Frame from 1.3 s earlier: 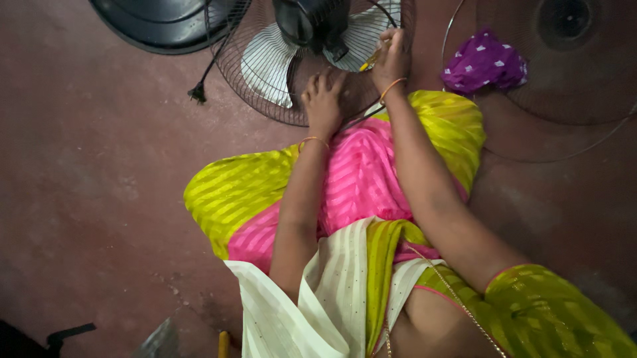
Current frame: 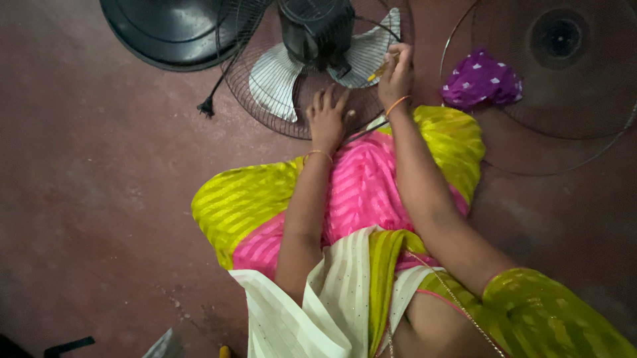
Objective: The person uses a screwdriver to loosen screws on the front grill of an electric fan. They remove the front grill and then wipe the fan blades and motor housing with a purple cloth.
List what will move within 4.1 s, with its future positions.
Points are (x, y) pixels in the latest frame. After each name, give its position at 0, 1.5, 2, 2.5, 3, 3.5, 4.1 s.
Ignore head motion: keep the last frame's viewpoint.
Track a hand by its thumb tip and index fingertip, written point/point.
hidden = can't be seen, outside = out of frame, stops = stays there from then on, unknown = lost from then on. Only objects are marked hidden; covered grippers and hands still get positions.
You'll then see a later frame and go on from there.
yellow-handled screwdriver: (376, 74) (360, 64) (365, 50) (355, 53) stops
left hand: (353, 113)/(349, 90) (336, 100)/(332, 69) stops
right hand: (390, 54)/(393, 48) (373, 59)/(374, 48) (377, 46)/(376, 42) (367, 50)/(368, 48) (365, 58)/(359, 47) (364, 54)/(367, 48) (366, 54)/(367, 51)

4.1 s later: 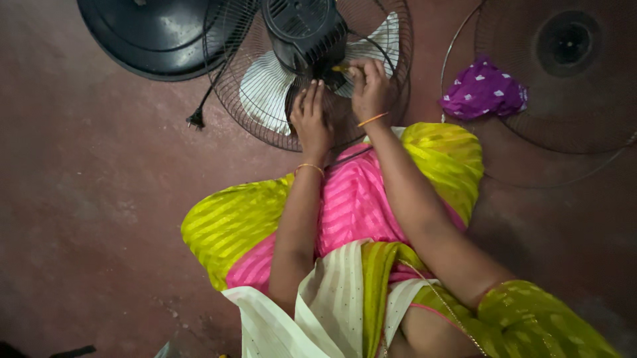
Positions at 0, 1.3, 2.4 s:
yellow-handled screwdriver: (341, 69) (327, 77) (335, 64)
right hand: (355, 69)/(356, 65) (334, 82)/(330, 74) (363, 55)/(353, 60)

